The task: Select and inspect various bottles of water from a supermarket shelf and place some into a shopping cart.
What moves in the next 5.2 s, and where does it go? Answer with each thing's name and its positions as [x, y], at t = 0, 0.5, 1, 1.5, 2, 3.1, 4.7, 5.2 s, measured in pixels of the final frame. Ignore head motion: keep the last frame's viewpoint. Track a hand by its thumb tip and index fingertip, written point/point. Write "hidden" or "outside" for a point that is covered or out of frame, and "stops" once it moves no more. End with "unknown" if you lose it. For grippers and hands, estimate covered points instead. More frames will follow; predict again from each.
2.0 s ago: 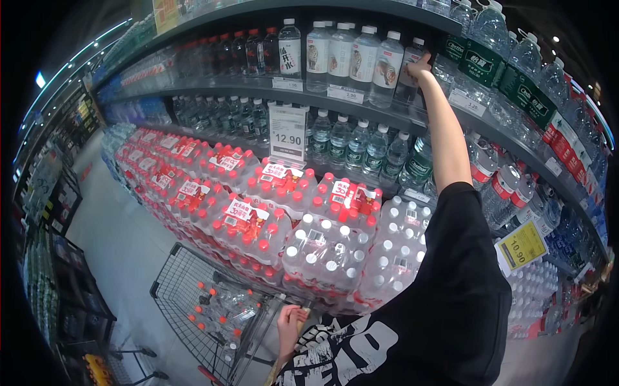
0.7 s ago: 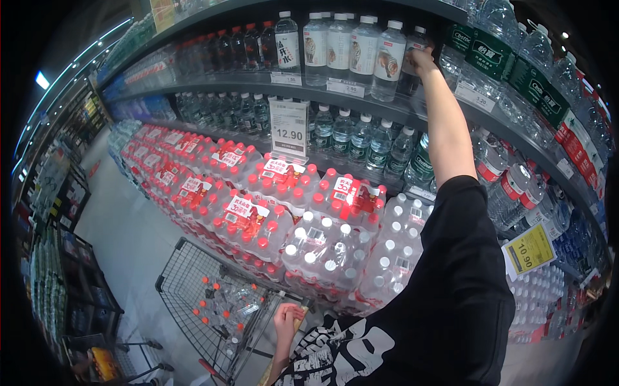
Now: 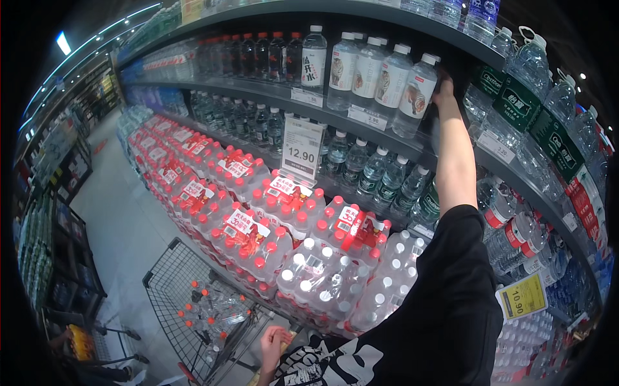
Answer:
white-capped water bottle with animal label: hidden hidden hidden [207, 341] [207, 341] [213, 327] [272, 328] [271, 329]
wire shopping cart: [208, 311] [208, 311] [208, 311] [208, 311] [210, 326] [212, 321] [200, 314] [200, 314]
left hand: [279, 330]/[283, 330] [279, 329]/[284, 330] [281, 331]/[285, 330] [258, 329]/[267, 334] [204, 343]/[201, 343] [205, 338]/[206, 341] [252, 327]/[279, 319] [257, 329]/[286, 321]
right hand: [441, 68]/[431, 65] [434, 66]/[425, 65] [436, 66]/[422, 65] [406, 72]/[415, 64] [257, 334]/[251, 322] [264, 327]/[260, 315] [273, 358]/[272, 337] [261, 361]/[276, 336]

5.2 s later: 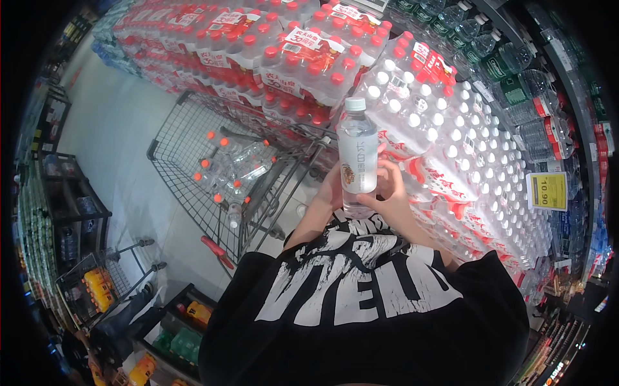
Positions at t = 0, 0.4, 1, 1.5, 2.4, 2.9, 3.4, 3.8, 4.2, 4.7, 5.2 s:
white-capped water bottle with animal label: [358, 158] [342, 161] [375, 172] [395, 163] hidden [528, 6] outside outside [515, 1] [516, 1] [526, 1]
left hand: [349, 155]/[377, 146] [355, 157]/[377, 149] [357, 165]/[365, 151] [357, 171]/[365, 161] [366, 180]/[372, 164] [368, 177]/[374, 166] [364, 181]/[371, 171] [361, 182]/[368, 173] [361, 183]/[370, 174] [364, 183]/[372, 173] [367, 173]/[378, 176]
right hand: [359, 199]/[371, 164] [347, 206]/[373, 166] [378, 183]/[380, 163] [404, 166]/[396, 153] unknown

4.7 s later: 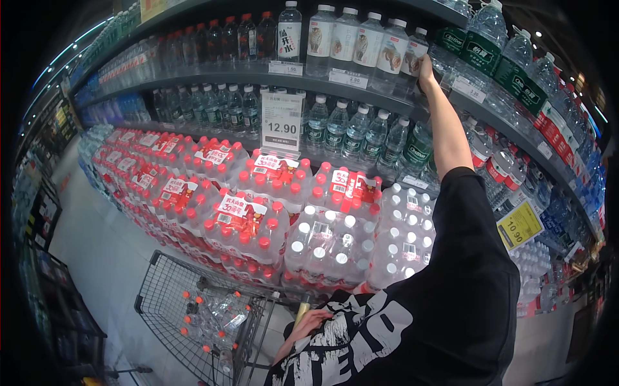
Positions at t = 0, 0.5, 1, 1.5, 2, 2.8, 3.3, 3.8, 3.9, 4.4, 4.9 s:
white-capped water bottle with animal label: [220, 361] [220, 361] [220, 361] [220, 361] [221, 358] [228, 320] [303, 313] [293, 327] [291, 330] [288, 336] [293, 337]
wire shopping cart: [207, 317] [207, 317] [207, 317] [218, 337] [208, 333] [209, 334] [219, 342] stops
left hand: [318, 322]/[325, 311] [315, 316]/[328, 314] [272, 320]/[270, 297] [215, 355]/[217, 363] [237, 365]/[224, 365] [221, 334]/[219, 327] [248, 323]/[267, 299] [257, 315]/[285, 297] [257, 319]/[283, 299] [264, 332]/[282, 309] [269, 339]/[285, 308]
right hand: [419, 54]/[413, 60] [406, 54]/[432, 49] [282, 300]/[271, 291] [293, 304]/[290, 305] [300, 304]/[299, 304] [290, 297]/[286, 288] [342, 286]/[325, 288] [338, 329]/[325, 313] [337, 333]/[324, 320] [341, 334]/[322, 327] [342, 330]/[324, 327]

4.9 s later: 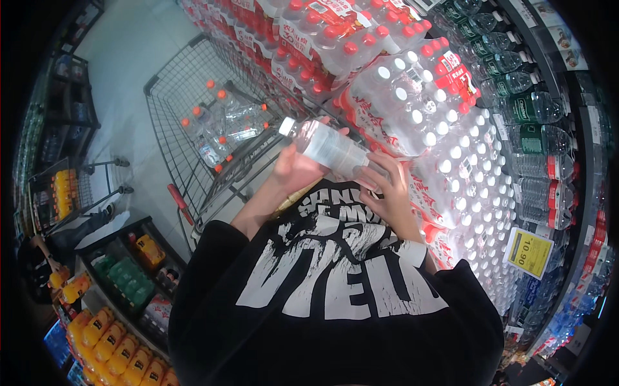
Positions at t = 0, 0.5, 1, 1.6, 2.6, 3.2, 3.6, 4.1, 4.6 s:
white-capped water bottle with animal label: [332, 152] [351, 154] [377, 151] [578, 110] [575, 68] [575, 64] hidden hidden hidden
wire shopping cart: [221, 131] [221, 131] [221, 131] [221, 131] [221, 131] [221, 131] [221, 131] [223, 133] [218, 114]
left hand: [293, 143]/[331, 121] [320, 169]/[325, 128] [327, 172]/[344, 154] [337, 177]/[345, 172] [341, 174]/[348, 172] [342, 172]/[350, 172] [344, 172]/[347, 180] [355, 171]/[355, 185] [309, 140]/[322, 125]
right hand: [367, 186]/[360, 168] [374, 188]/[359, 160] [366, 179]/[371, 147] [561, 95]/[580, 108] unknown

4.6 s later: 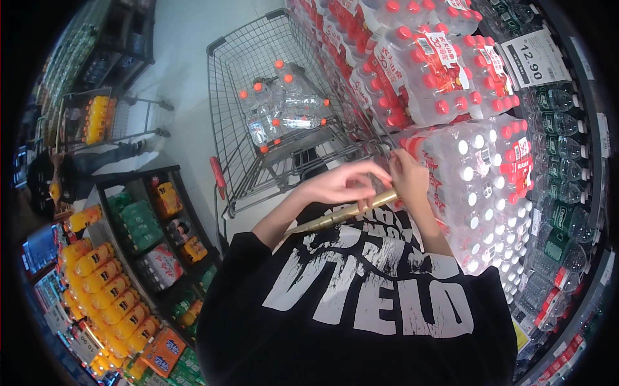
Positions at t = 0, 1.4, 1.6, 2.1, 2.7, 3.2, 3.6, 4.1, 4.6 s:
orange-capped clear water bottle: [299, 122] [286, 102] [281, 91] [247, 42] [304, 26] [361, 5] [388, 13] [384, 15] [356, 12]
wire shopping cart: [285, 114] [272, 71] [271, 68] [263, 53] [247, 30] stops
left hand: [372, 192]/[389, 181] [286, 104]/[286, 91] [280, 95]/[276, 83] [253, 42]/[236, 40] [306, 24]/[290, 14] [308, 24]/[305, 16] [302, 23]/[301, 24] outside outside/[357, 1]
right hand: [396, 159]/[396, 154] [376, 113]/[371, 105] [367, 100]/[365, 94] [343, 58]/[346, 56] [323, 9]/[336, 1] outside [423, 0]/outside [431, 4]/outside outside

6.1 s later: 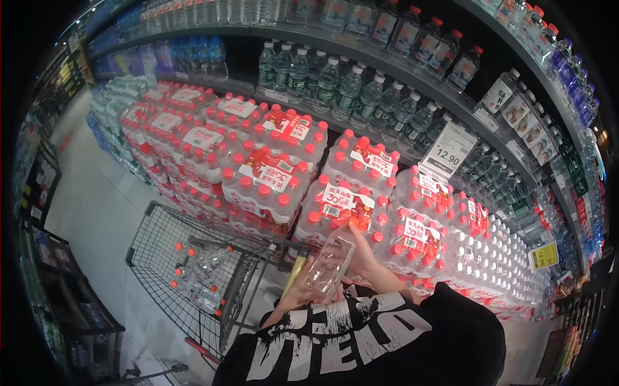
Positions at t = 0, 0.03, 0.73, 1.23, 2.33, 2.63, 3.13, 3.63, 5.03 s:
orange-capped clear water bottle: [331, 263] [331, 260] [305, 255] [307, 223] outside outside outside [300, 3] [301, 7]
left hand: [307, 254]/[344, 266] [307, 253]/[345, 267] [283, 235]/[310, 233] [278, 235]/[309, 235] [268, 223]/[297, 225] [266, 224]/[296, 225] [268, 228]/[297, 228] [268, 229]/[298, 230] [272, 231]/[299, 233]
right hand: [351, 223]/[331, 236] [351, 221]/[332, 234] [305, 280]/[292, 251] [299, 229]/[323, 192] outside outside outside [307, 0]/outside outside

